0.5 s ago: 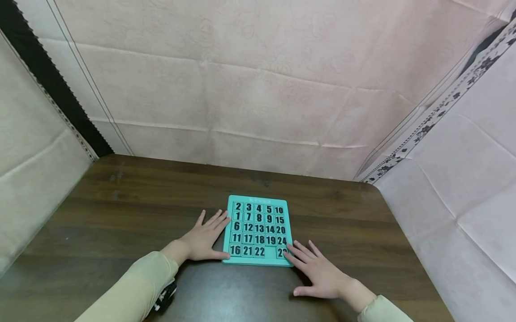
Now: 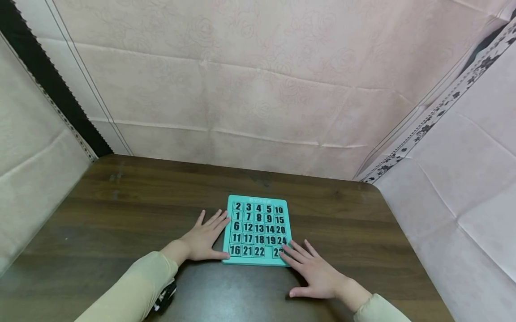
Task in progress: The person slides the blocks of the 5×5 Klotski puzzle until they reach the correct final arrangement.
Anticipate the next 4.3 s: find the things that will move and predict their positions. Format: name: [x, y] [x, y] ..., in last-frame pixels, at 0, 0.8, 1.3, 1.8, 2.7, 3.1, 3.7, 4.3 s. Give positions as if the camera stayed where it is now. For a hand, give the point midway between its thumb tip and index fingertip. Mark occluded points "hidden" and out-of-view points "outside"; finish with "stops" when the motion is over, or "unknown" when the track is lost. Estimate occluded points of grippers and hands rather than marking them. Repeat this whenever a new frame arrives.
teal number 24 tile: [281, 241] [281, 241] [281, 241] [282, 245] [283, 253] stops
right hand: [281, 272] [274, 271] [281, 259] unknown

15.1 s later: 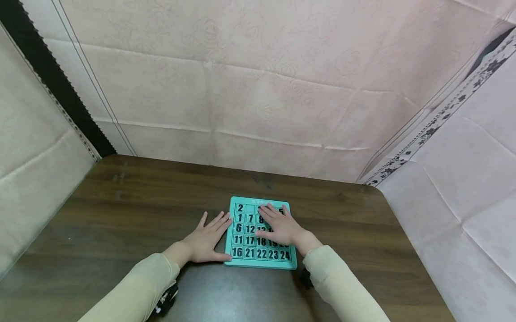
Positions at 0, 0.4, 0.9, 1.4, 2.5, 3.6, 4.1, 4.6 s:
teal number 2 tile: [240, 208] [240, 208] [241, 208] hidden hidden [251, 209] stops

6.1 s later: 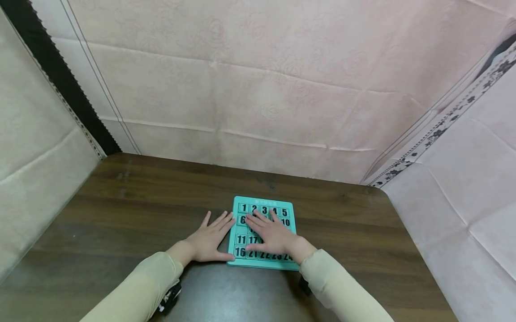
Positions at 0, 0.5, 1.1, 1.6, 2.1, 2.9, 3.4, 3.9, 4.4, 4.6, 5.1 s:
teal number 11 tile: [242, 239] [242, 239] [242, 239] hidden hidden [242, 228] stops
teal number 16 tile: [240, 251] [240, 251] [240, 251] [240, 251] [240, 251] [240, 251] [240, 247] [241, 243] stops

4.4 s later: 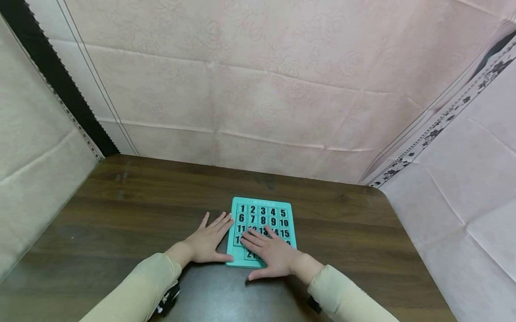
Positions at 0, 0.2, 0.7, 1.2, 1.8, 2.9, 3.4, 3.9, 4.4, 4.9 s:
teal number 23 tile: hidden hidden hidden hidden hidden hidden hidden [275, 255] [271, 255] [263, 254]
teal number 21 tile: [252, 254] [252, 254] [251, 254] [246, 253] [239, 253] stops
right hand: [242, 257] [247, 261] [255, 274] unknown

